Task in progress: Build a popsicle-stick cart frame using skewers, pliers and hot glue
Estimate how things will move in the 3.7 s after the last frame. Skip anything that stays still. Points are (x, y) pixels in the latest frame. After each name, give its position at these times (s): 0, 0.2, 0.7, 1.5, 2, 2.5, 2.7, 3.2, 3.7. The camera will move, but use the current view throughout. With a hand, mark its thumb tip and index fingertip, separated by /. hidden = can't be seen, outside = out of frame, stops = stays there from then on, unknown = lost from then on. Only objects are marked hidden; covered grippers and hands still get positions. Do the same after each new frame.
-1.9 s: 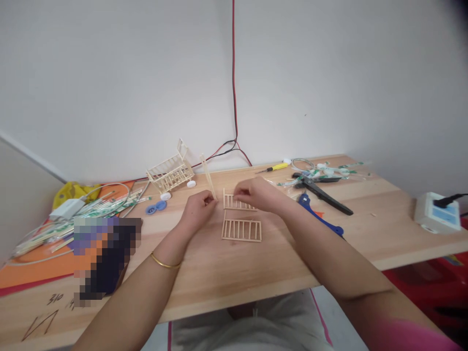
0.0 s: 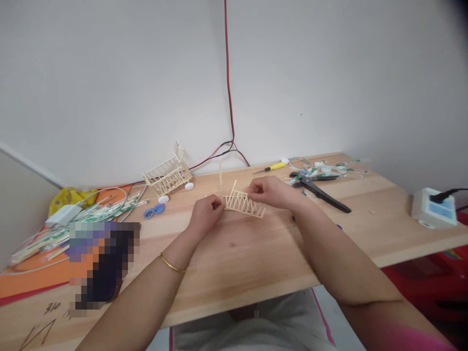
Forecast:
pair of long wooden skewers: (221, 178) (221, 180) (222, 179) (220, 180) (220, 181) (219, 181) (219, 181) (232, 180) (230, 190)
wooden ladder-shaped panel: (245, 205) (245, 204) (243, 199) (242, 200) (242, 200) (259, 239) stops
left hand: (221, 206)/(221, 209) (221, 206)/(221, 210) (220, 207)/(221, 210) (220, 207)/(221, 210) (220, 207)/(221, 210) (223, 205)/(220, 210) (223, 204)/(220, 209) (232, 218)/(226, 223) (231, 208)/(236, 208)
right hand: (253, 197)/(254, 198) (249, 195)/(248, 196) (241, 189)/(240, 191) (241, 188)/(241, 190) (241, 190)/(240, 191) (253, 223)/(249, 224) (242, 209)/(240, 211) (233, 206)/(238, 209) (228, 203)/(234, 206)

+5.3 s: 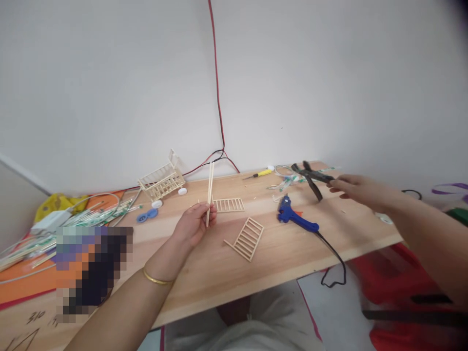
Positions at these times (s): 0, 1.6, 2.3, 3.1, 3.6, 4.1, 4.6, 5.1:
pair of long wooden skewers: (210, 193) (222, 187) (233, 189) (238, 192) (240, 201) (247, 200) (249, 200) (261, 192)
black pliers: (313, 177) (266, 208) (244, 220) (246, 222) (252, 224) (257, 226) (261, 228) (269, 217)
left hand: (212, 205)/(213, 206) (224, 204)/(225, 208) (226, 209)/(227, 221) (231, 211)/(231, 219) (235, 213)/(237, 223) (243, 217)/(240, 227) (245, 219)/(244, 229) (252, 210)/(254, 216)
right hand: (331, 181)/(331, 189) (271, 239)/(261, 212) (259, 240)/(249, 210) (258, 238)/(251, 233) (262, 238)/(259, 237) (268, 242)/(263, 238) (272, 243)/(267, 240) (273, 230)/(276, 234)

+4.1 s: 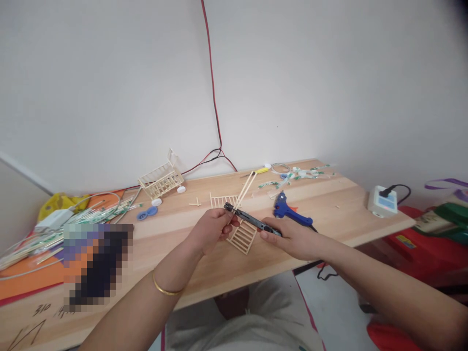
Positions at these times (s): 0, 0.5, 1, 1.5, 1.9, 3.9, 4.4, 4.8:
pair of long wooden skewers: (242, 196) (244, 196) (256, 188) (264, 192) (268, 191) hidden hidden hidden
black pliers: (251, 219) (253, 220) (260, 211) (266, 210) (269, 208) (312, 197) stops
cut wooden skewer piece: hidden hidden hidden hidden hidden (201, 216) (204, 202) (205, 200)
left hand: (238, 212)/(236, 222) (240, 213)/(239, 223) (248, 205)/(249, 211) (256, 205)/(254, 208) (260, 205)/(259, 207) (196, 203)/(197, 204) (206, 202)/(208, 204) (205, 202)/(208, 204)
right hand: (261, 234)/(258, 232) (265, 236)/(262, 234) (267, 224)/(271, 229) (267, 213)/(280, 231) (271, 212)/(288, 233) (242, 198)/(239, 199) (244, 201)/(241, 205) (280, 186)/(280, 189)

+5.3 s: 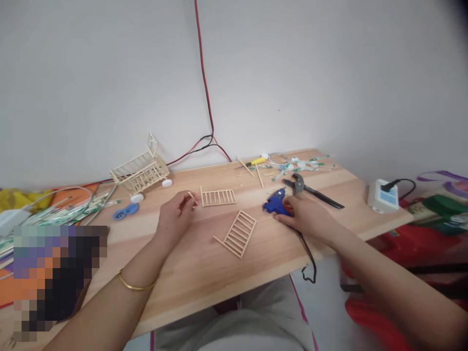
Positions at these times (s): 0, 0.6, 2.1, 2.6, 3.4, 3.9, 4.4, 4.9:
blue hot glue gun: (279, 205) (246, 178) (225, 192) (221, 194) (224, 193) (220, 194) stops
cut wooden skewer piece: (193, 198) (195, 188) stops
left hand: (193, 200)/(197, 202) (195, 190)/(197, 194) stops
right hand: (279, 214)/(287, 210) (246, 187)/(244, 191) (222, 202)/(218, 201) (219, 205)/(215, 201) stops

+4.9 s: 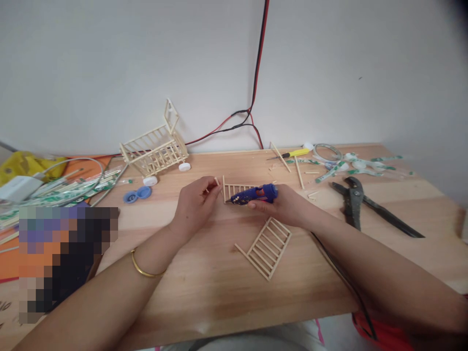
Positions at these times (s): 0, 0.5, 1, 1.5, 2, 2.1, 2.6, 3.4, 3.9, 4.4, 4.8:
blue hot glue gun: (254, 195) (255, 194) (257, 191) (263, 188) (264, 188) (264, 188) (257, 195) (255, 195) (265, 185) (266, 185) (269, 183)
cut wooden skewer piece: (218, 182) (218, 183) (219, 186) (221, 189) stops
left hand: (219, 188)/(219, 191) (220, 188)/(220, 190) (221, 191)/(221, 194) (224, 194)/(224, 197) (224, 194)/(224, 198) (224, 194)/(224, 198) (225, 194)/(224, 198) (225, 194)/(225, 198) (224, 195)/(224, 198) (225, 195)/(226, 198) (223, 200)/(227, 194)
right hand: (248, 204)/(243, 199) (248, 203)/(245, 199) (250, 202)/(248, 196) (253, 199)/(251, 193) (255, 199)/(251, 192) (254, 199)/(251, 192) (252, 207)/(252, 204) (249, 205)/(249, 202) (255, 196)/(249, 187) (257, 195)/(253, 189) (259, 192)/(259, 188)

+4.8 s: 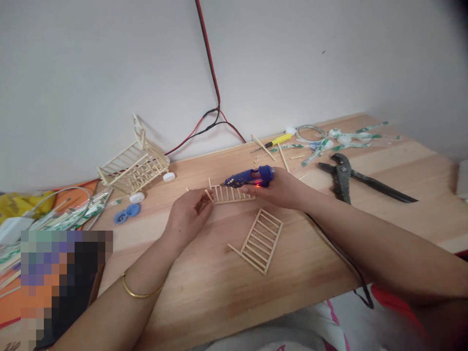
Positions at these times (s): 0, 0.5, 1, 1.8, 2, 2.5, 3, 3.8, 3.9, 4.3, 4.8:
blue hot glue gun: (250, 178) (252, 178) (253, 177) (252, 179) (253, 179) (257, 177) (260, 174) (261, 173) (263, 172) (269, 168) (266, 172)
cut wooden skewer piece: (208, 196) (208, 196) (207, 196) (207, 196) (207, 196) (197, 217) (197, 217) (197, 217) (197, 217) (197, 217) (190, 195)
short wooden stick offcut: hidden hidden (187, 190) (187, 190) (187, 190) (187, 190) (187, 190) (179, 197) (180, 192) (216, 169) (216, 169)
left hand: (209, 204)/(213, 197) (208, 205)/(213, 194) (208, 206)/(213, 190) (211, 201)/(214, 198) (210, 202)/(214, 199) (201, 197)/(199, 179) (187, 199)/(193, 200) (183, 201)/(184, 202) (188, 194)/(188, 194) (202, 178)/(198, 186) (190, 204)/(187, 207)
right hand: (241, 190)/(243, 185) (244, 189)/(244, 185) (244, 187)/(246, 185) (245, 193)/(246, 189) (244, 193)/(247, 190) (247, 189)/(240, 181) (252, 185)/(246, 181) (253, 181)/(264, 192) (254, 179)/(267, 191) (261, 177)/(268, 188) (259, 180)/(270, 193)

